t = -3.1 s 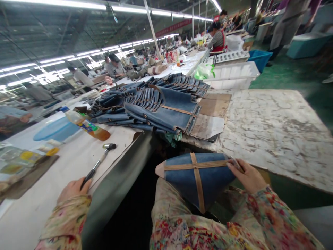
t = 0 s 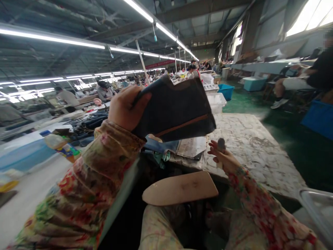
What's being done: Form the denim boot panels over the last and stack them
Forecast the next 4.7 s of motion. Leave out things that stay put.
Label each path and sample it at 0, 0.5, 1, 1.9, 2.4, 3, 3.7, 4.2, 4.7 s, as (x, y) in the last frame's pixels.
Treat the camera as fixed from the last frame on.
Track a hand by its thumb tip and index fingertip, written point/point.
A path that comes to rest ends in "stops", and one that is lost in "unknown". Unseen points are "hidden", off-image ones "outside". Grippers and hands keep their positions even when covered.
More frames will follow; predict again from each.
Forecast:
denim boot panel: (174, 110) (175, 130) (159, 171) (189, 198) (185, 195) (181, 193) (179, 189) (181, 187) (184, 194)
small grey smoothing tool: (222, 145) (246, 124) (183, 145) (224, 182) (222, 200) (223, 201) (211, 175) (198, 182) (187, 185)
left hand: (149, 96)/(146, 102) (121, 141)/(119, 137) (122, 194)/(121, 188) (167, 187)/(170, 181) (198, 191)/(199, 180) (204, 189)/(204, 180) (208, 188)/(207, 179) (195, 190)/(195, 182) (182, 201)/(183, 188)
right hand: (211, 148)/(211, 144) (225, 131)/(229, 130) (180, 152)/(188, 149) (218, 185)/(217, 180) (222, 201)/(215, 191) (222, 203)/(214, 191) (215, 183)/(211, 175) (201, 188)/(195, 182) (191, 191)/(186, 184)

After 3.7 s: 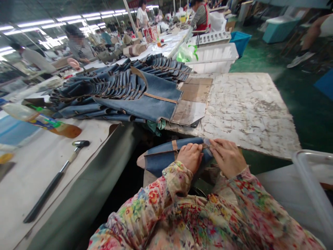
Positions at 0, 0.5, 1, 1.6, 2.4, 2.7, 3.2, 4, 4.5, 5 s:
black-handled hammer: (60, 175) (60, 175) (60, 175) (60, 175) (60, 175) (60, 175) (60, 175) (60, 175) (61, 173) (107, 167)
denim boot panel: (173, 156) (174, 155) (177, 161) (177, 163) (178, 161) (177, 164) stops
small grey smoothing tool: (208, 143) (193, 149) (181, 152) (179, 154) (178, 149) (177, 149) (163, 155) (164, 154) (183, 157) (190, 158)
left hand: (203, 155)/(203, 147) (188, 157)/(189, 149) (175, 167)/(177, 155) (174, 159)/(174, 155) (176, 160)/(177, 155) (167, 162)/(169, 155) (160, 164)/(162, 156) (152, 164)/(151, 157) (74, 179)/(65, 175) (103, 178)/(107, 183)
right hand: (211, 151)/(207, 143) (195, 155)/(190, 149) (185, 157)/(180, 152) (182, 156)/(177, 153) (181, 152)/(178, 149) (182, 153)/(177, 150) (167, 158)/(163, 157) (168, 158)/(164, 157) (188, 162)/(181, 157) (196, 165)/(189, 159)

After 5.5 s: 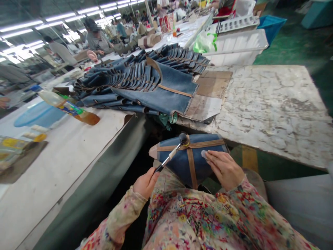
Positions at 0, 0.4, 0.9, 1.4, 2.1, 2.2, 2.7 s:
black-handled hammer: (165, 162) (168, 167) (167, 163) (191, 153) (179, 148) (143, 142) (85, 150)
small grey smoothing tool: (204, 154) (205, 155) (204, 155) (206, 157) (206, 157) (217, 152) (232, 146)
left hand: (156, 173)/(158, 174) (157, 178)/(160, 174) (158, 177)/(160, 170) (181, 163)/(180, 161) (169, 157)/(169, 155) (137, 152)/(138, 151) (81, 159)/(79, 158)
right hand: (209, 161)/(203, 154) (210, 161)/(203, 153) (211, 163)/(204, 155) (211, 165)/(206, 156) (213, 165)/(208, 154) (220, 161)/(219, 149) (224, 148)/(224, 141)

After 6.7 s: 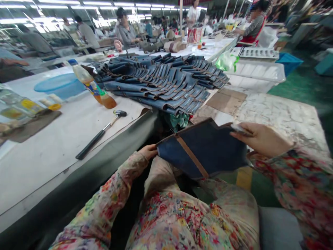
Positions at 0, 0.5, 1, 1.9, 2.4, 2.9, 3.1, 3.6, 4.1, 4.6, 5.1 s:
denim boot panel: (200, 149) (204, 160) (201, 161) (201, 160) (199, 156) (199, 154) (200, 155) (200, 156) (199, 160) (198, 160) (199, 155)
small grey smoothing tool: hidden (261, 152) (247, 169) (244, 177) (291, 172) (239, 156) (230, 158) (207, 153) (204, 155) (202, 156) (200, 152)
left hand: (161, 152)/(160, 150) (177, 143)/(181, 138) (207, 160)/(214, 153) (211, 158)/(212, 155) (232, 168)/(232, 160) (230, 166)/(230, 159) (223, 164)/(224, 158) (200, 159)/(204, 153) (193, 164)/(197, 155) (197, 158)/(198, 155) (198, 160)/(199, 156)

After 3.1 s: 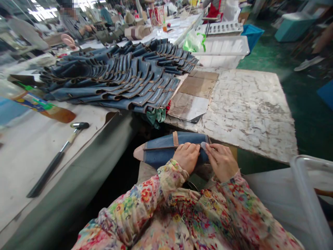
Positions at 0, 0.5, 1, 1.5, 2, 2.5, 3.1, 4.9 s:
denim boot panel: (175, 151) (175, 153) (174, 157) (173, 157) (174, 152) (174, 157) (171, 155) (176, 157)
small grey smoothing tool: (204, 146) (181, 148) (179, 150) (176, 152) (175, 148) (175, 146) (153, 152) (178, 152)
left hand: (198, 154)/(199, 147) (176, 155)/(179, 148) (169, 163)/(172, 152) (172, 155)/(174, 152) (174, 157)/(175, 152) (165, 160)/(167, 151) (148, 161)/(151, 153) unknown
right hand: (206, 152)/(203, 146) (184, 154)/(179, 148) (183, 155)/(178, 149) (180, 154)/(176, 151) (178, 152)/(175, 148) (178, 152)/(172, 147) (156, 155)/(153, 153) (182, 158)/(176, 153)

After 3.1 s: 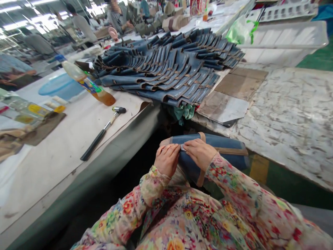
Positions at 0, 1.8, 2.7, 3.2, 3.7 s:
black-handled hammer: (104, 131) hidden (181, 166) (181, 158) (182, 167)
denim boot panel: (203, 156) (209, 158) stops
small grey smoothing tool: (183, 147) (211, 154) (222, 164) stops
right hand: (187, 151)/(182, 149) (216, 162)/(209, 155) (228, 174)/(221, 163) stops

